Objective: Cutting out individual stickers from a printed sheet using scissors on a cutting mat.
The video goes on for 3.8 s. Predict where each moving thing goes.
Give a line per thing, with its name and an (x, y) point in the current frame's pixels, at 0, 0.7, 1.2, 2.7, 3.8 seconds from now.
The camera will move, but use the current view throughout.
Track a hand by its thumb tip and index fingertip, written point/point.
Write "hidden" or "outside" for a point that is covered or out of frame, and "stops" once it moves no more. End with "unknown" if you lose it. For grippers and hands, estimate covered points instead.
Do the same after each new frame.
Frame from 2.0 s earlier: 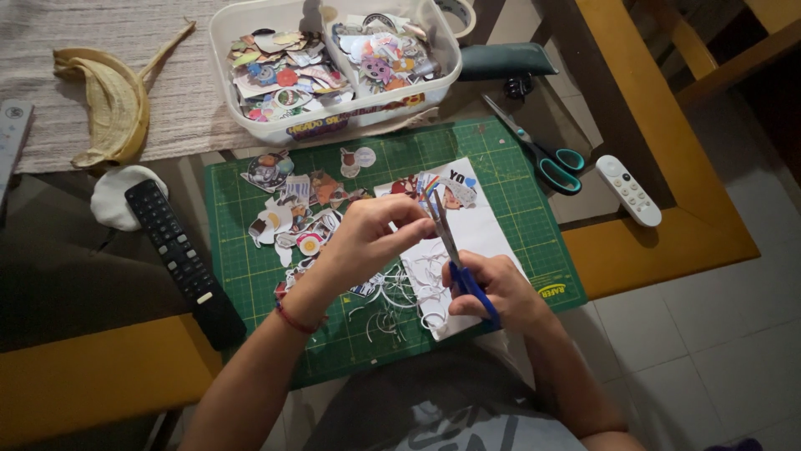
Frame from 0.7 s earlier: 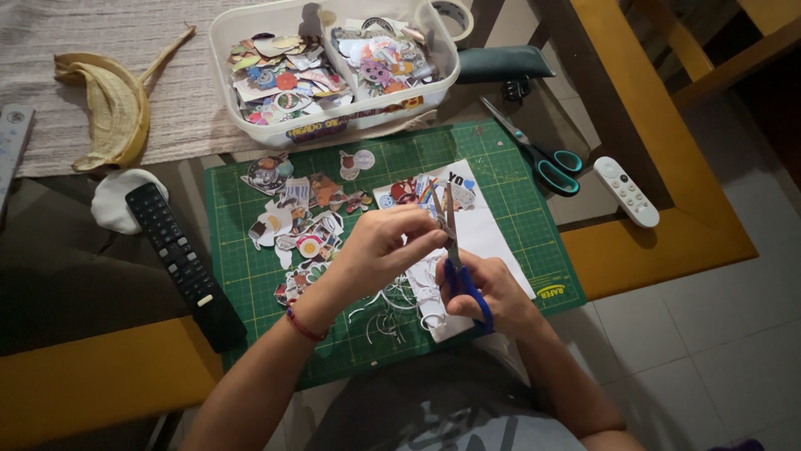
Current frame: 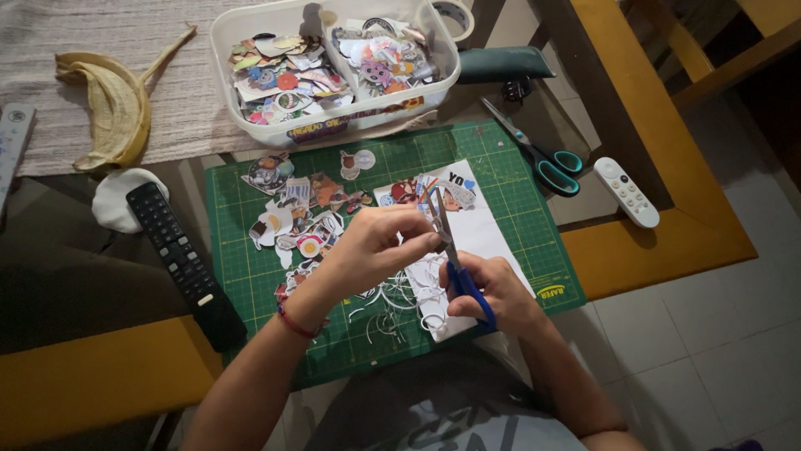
blue-handled scissors: (454, 263) (456, 263) (456, 264) (489, 284) (524, 271)
small dark sticker: (439, 243) (435, 244) (435, 245) (417, 205) (413, 211)
left hand: (439, 237)/(437, 248) (436, 233)/(431, 247) (433, 239)/(431, 249) (421, 204)/(418, 204) (442, 266)/(441, 264)
right hand: (440, 311)/(444, 289) (440, 309)/(446, 290) (442, 312)/(445, 288) (510, 338)/(470, 322) (549, 313)/(492, 299)

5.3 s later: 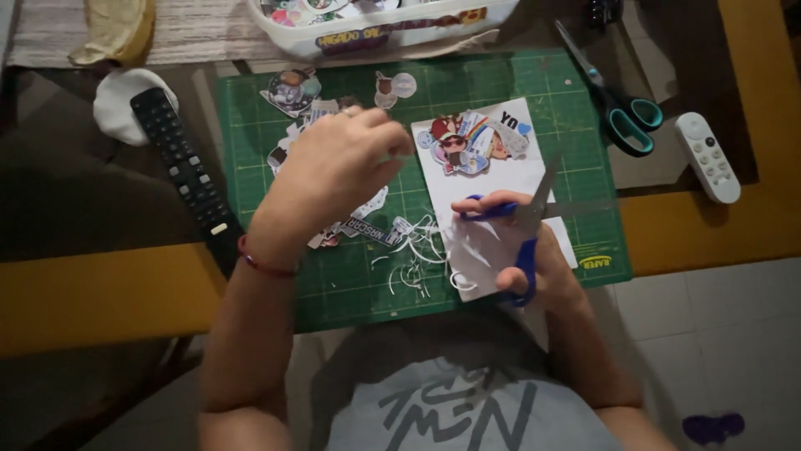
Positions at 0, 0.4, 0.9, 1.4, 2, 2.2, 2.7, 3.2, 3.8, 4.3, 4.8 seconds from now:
blue-handled scissors: (531, 219) (585, 208) (579, 200) (575, 200) (583, 210) (586, 211) (585, 211) (581, 207) (577, 207) (583, 208) (574, 201)
brown and white drink sticker: (386, 90) (386, 90) (386, 90) (386, 90) (386, 90) (386, 90) (393, 83) (391, 82) (425, 93) (510, 166) (505, 213)
left hand: (399, 165)/(403, 158) (327, 111)/(338, 113) (317, 94)/(321, 87) (382, 125)/(390, 69) (372, 102)/(366, 83) (376, 96)/(363, 73) (387, 83)/(374, 69) (384, 87)/(373, 55) (420, 118)/(424, 98) (515, 159)/(511, 151) (511, 202)/(498, 199)
right hand: (497, 294)/(481, 201) (550, 258)/(537, 183) (538, 247)/(529, 183) (536, 252)/(530, 181) (536, 266)/(529, 192) (541, 265)/(532, 192) (540, 264)/(532, 191) (537, 264)/(529, 190) (528, 258)/(526, 191) (524, 236)/(536, 194) (512, 214)/(536, 191)

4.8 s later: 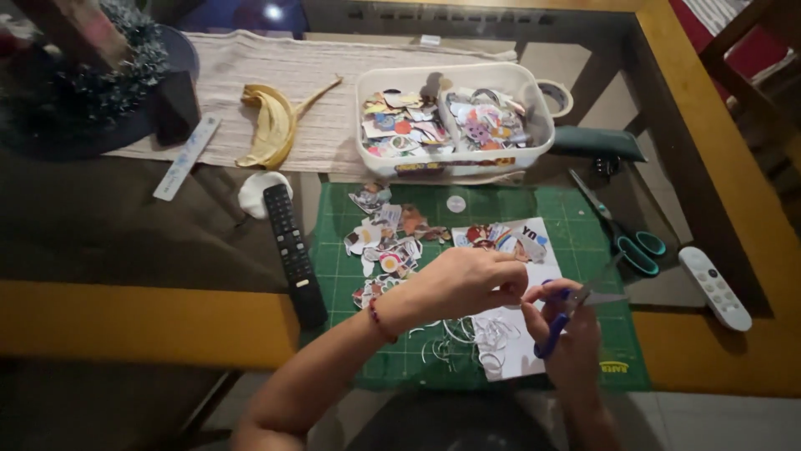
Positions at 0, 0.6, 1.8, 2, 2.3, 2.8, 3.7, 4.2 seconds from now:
blue-handled scissors: (574, 302) (562, 297) (535, 298) (521, 305) stops
brown and white drink sticker: (513, 298) (505, 306) (509, 258) stops
left hand: (521, 294)/(510, 290) (519, 298)/(515, 299) (511, 266)/(502, 276) stops
right hand: (524, 307)/(543, 290) (522, 307)/(538, 288) (497, 330)/(508, 304) (490, 343)/(496, 314) (488, 348)/(493, 318) (488, 344)/(494, 317) stops

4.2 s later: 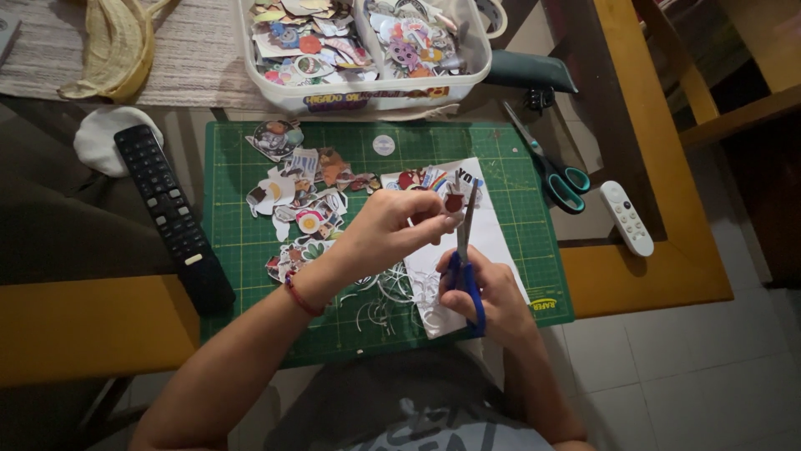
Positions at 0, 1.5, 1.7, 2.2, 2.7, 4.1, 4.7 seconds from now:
brown and white drink sticker: (453, 204) (455, 203) (456, 205) (454, 206) (469, 192) (459, 199) (460, 199)
left hand: (452, 220)/(445, 232) (447, 206)/(444, 218) (445, 205)/(444, 217) (445, 205)/(444, 215) (362, 186)/(354, 162) (201, 214)/(142, 187) (221, 211)/(161, 183)
right hand: (434, 299)/(435, 269) (434, 301)/(440, 282) (434, 306)/(440, 288) (433, 302)/(438, 284) (445, 281)/(446, 268) (440, 287)/(440, 275) (440, 287)/(442, 274)

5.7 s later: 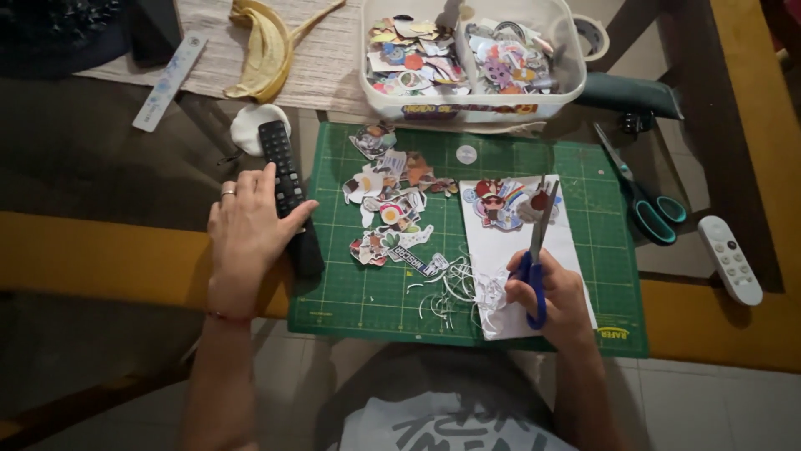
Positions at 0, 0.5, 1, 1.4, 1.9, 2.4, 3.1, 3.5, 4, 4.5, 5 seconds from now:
blue-handled scissors: (534, 254) (535, 255) (547, 261) (527, 264) (524, 267) (525, 267) stops
brown and white drink sticker: (536, 203) (536, 203) (550, 209) (525, 211) (521, 224) (526, 223) (528, 228) (526, 230) (529, 228) (526, 228) (520, 229)
left hand: (311, 202)/(268, 166) (312, 201)/(272, 166) (521, 198)/(521, 193) (518, 206)/(520, 219) (515, 213)/(509, 227) (522, 218)/(513, 230) (526, 228)/(520, 244) (523, 221)/(517, 236) (525, 223)/(514, 239) (523, 222)/(514, 239) (518, 217)/(515, 231)
right hand: (504, 283)/(509, 273) (505, 284)/(510, 273) (515, 292)/(519, 276) (498, 299)/(503, 279) (496, 314)/(497, 287) (497, 307)/(498, 286) (507, 312)/(497, 284) (505, 313)/(494, 283) (504, 313)/(498, 286) (501, 310)/(504, 288) (502, 312)/(508, 294)

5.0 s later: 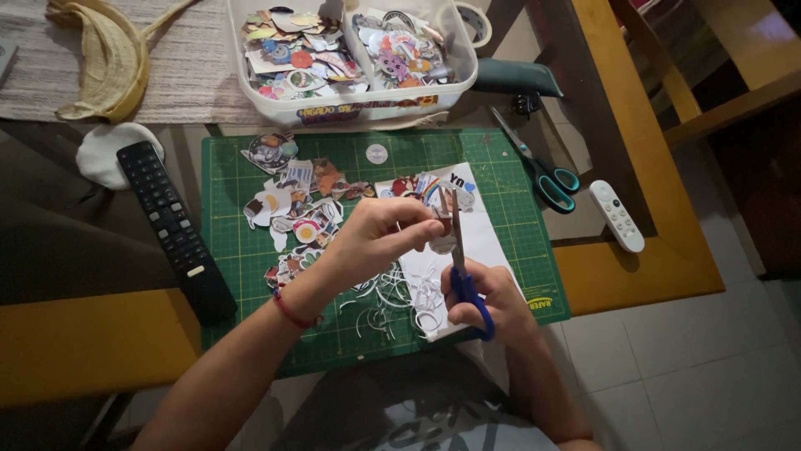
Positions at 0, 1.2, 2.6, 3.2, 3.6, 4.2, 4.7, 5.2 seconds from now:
brown and white drink sticker: (443, 234) (452, 243) (461, 247) (445, 226) (440, 224) (444, 228) (444, 240) (448, 248)
left hand: (439, 223)/(438, 238) (450, 233)/(443, 248) (456, 240)/(451, 252) (442, 220)/(444, 231) (440, 218)/(438, 228) (441, 223)/(439, 232) (447, 227)/(446, 240) (450, 232)/(446, 247)

